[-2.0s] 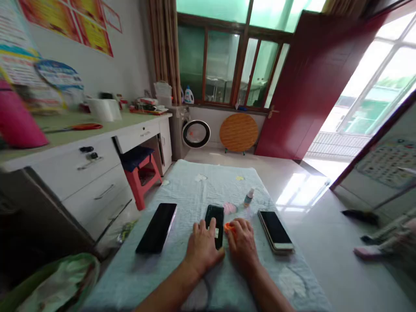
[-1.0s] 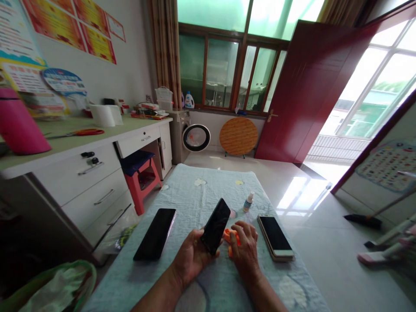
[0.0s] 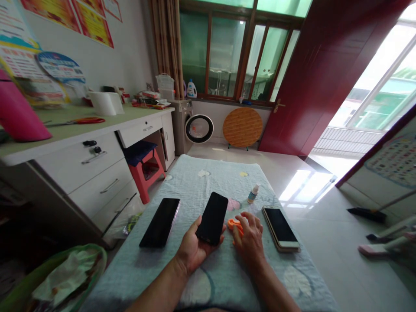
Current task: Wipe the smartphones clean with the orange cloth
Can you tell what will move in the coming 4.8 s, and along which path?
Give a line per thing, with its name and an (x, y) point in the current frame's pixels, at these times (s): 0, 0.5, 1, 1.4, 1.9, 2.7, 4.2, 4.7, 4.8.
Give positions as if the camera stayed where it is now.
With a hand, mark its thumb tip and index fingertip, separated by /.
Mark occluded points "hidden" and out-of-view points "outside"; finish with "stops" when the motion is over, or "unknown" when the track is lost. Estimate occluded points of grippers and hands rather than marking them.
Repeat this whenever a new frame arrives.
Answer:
black smartphone: (213, 218) (222, 219) (218, 222) (216, 229) (217, 225) (225, 229) (280, 224) stops
left hand: (203, 217)/(215, 218) (220, 226)/(224, 216) (213, 230)/(214, 214) (206, 228)/(207, 215) (213, 226)/(217, 215) (218, 227)/(218, 215) (209, 228)/(214, 224) stops
right hand: (235, 225)/(234, 220) (222, 231)/(229, 213) (214, 238)/(225, 215) (227, 229)/(223, 228) (228, 230)/(224, 217) (231, 231)/(230, 218) (275, 226)/(287, 219) (273, 226)/(285, 219) (274, 222)/(286, 215)

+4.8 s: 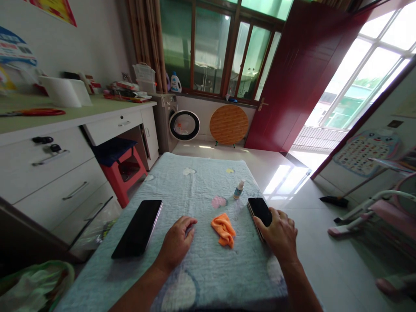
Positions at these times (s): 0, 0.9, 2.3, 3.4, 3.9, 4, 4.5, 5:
blue-backed smartphone: (138, 227) (138, 227) (139, 227) (200, 223) (211, 224) (211, 225) (207, 227) (208, 233)
orange cloth: (224, 229) (212, 216) (209, 219) (218, 216) (225, 211) (223, 211) (214, 212) (213, 214)
left hand: (196, 229)/(200, 224) (193, 224)/(196, 221) (145, 232)/(124, 213) (191, 232)/(187, 223) (206, 222)/(213, 230) (204, 220)/(214, 229) (198, 224)/(208, 224) (206, 264)/(207, 236)
right hand: (259, 216)/(269, 208) (215, 217)/(212, 217) (214, 222)/(210, 223) (220, 218)/(216, 216) (225, 212)/(219, 206) (223, 213)/(216, 207) (216, 214)/(210, 210) (216, 217)/(209, 214)

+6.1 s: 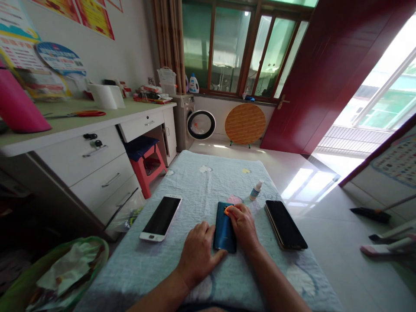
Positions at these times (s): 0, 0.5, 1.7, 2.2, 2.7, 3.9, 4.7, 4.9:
orange cloth: (229, 211) (221, 232) (216, 233) (229, 234) (232, 213) (233, 203) (236, 245) (235, 234)
left hand: (225, 251)/(218, 235) (224, 251)/(218, 235) (224, 249)/(215, 220) (225, 251)/(218, 232) (224, 250)/(218, 234) (223, 251)/(218, 228) (222, 247)/(217, 231) (224, 248)/(217, 232)
right hand: (230, 211)/(225, 212) (225, 233)/(220, 238) (218, 235)/(214, 242) (230, 235)/(226, 242) (234, 213)/(231, 215) (235, 203)/(232, 205) (237, 246)/(235, 253) (238, 233)/(236, 239)

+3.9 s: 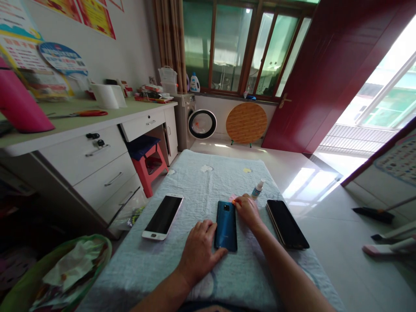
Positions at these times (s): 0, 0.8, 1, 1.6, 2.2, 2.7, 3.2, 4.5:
orange cloth: (235, 203) (237, 245) (236, 233) (234, 221) (222, 208) stops
right hand: (237, 202)/(233, 205) (238, 245)/(236, 252) (239, 232)/(237, 238) (235, 221)/(233, 225) (223, 206)/(221, 211) stops

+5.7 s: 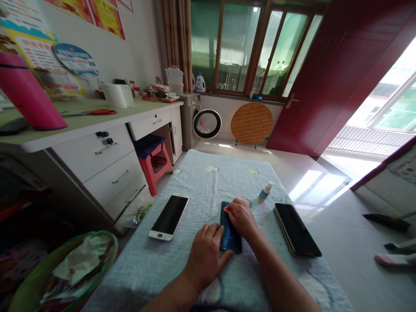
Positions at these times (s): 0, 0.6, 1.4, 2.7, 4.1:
orange cloth: (227, 209) (226, 206) (242, 207) (237, 256) (237, 253)
left hand: (232, 251)/(227, 230) (232, 250)/(226, 229) (231, 251)/(226, 229) (220, 235)/(227, 229) (219, 236)/(227, 229)
right hand: (228, 209)/(226, 213) (227, 204)/(226, 209) (242, 207)/(238, 213) (241, 258)/(236, 264) (241, 252)/(237, 258)

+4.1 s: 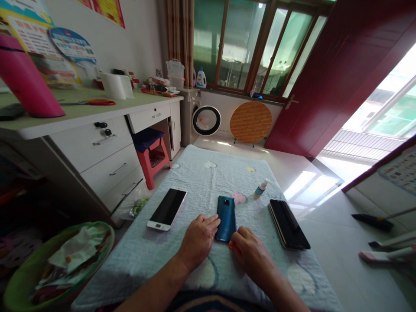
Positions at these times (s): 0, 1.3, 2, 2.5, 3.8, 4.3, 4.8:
orange cloth: (232, 244) (243, 218) (234, 196) (223, 194) (216, 197) (216, 202) (215, 234)
left hand: (216, 228)/(223, 222) (222, 236)/(224, 223) (223, 240)/(230, 234) (224, 240)/(230, 235) (223, 240)/(229, 235) (231, 253)/(235, 247) (229, 257)/(233, 252)
right hand: (236, 243)/(232, 249) (239, 214)/(240, 219) (236, 197)/(231, 198) (227, 195)/(222, 196) (219, 196)/(215, 200) (218, 203)/(215, 207) (214, 234)/(213, 240)

